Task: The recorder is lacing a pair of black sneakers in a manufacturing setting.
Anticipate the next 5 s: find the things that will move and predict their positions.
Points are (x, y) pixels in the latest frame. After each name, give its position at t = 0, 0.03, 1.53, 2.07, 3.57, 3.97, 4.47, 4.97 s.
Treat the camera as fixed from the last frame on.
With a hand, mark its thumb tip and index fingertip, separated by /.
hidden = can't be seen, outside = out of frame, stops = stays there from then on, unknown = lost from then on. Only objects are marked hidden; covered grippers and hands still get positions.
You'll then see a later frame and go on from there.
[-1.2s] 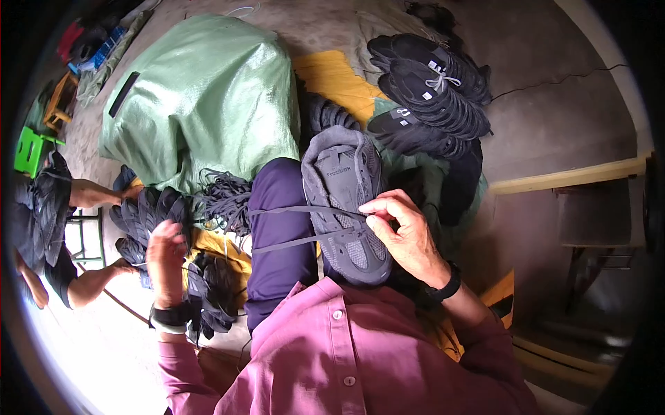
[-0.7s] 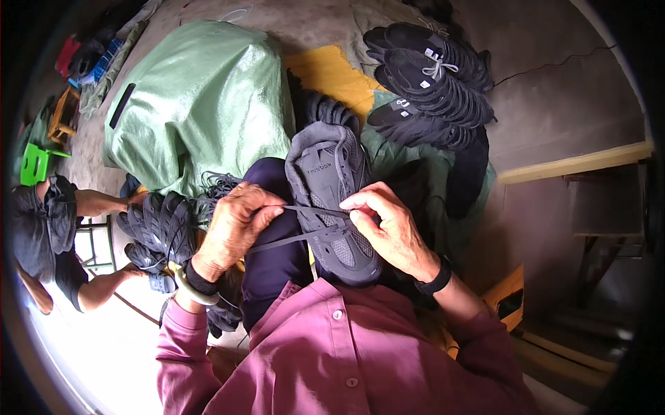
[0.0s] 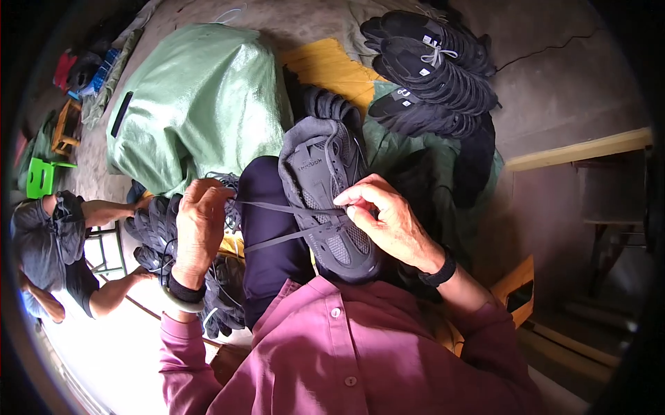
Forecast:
dark gray sneaker: (329, 198) (329, 199) (317, 179) (317, 179) (329, 198) stops
dark gray shoelace: (303, 211) (303, 211) (248, 237) (296, 208) (304, 206) (312, 219) (306, 204) (307, 205)
left hand: (227, 205)/(231, 197) (224, 203)/(230, 194) (252, 322)/(247, 315) (252, 308)/(255, 303) (310, 244)/(314, 240) (297, 235)/(295, 227) (322, 237)/(320, 236) (324, 241)/(321, 244)
right hand: (355, 211)/(343, 203) (355, 211)/(343, 203) (268, 246)/(270, 239) (428, 75)/(427, 72) (342, 224)/(343, 220) stops

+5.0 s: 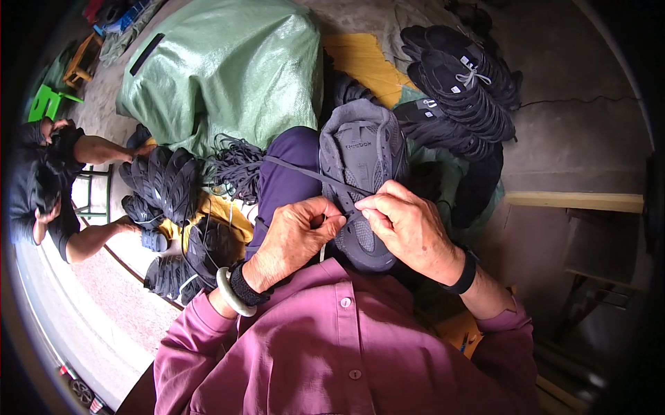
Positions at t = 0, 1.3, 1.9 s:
dark gray shoelace: (335, 184) (335, 188) (352, 201)
left hand: (342, 224)/(337, 226) (345, 220)/(338, 220) (341, 222)/(349, 208)

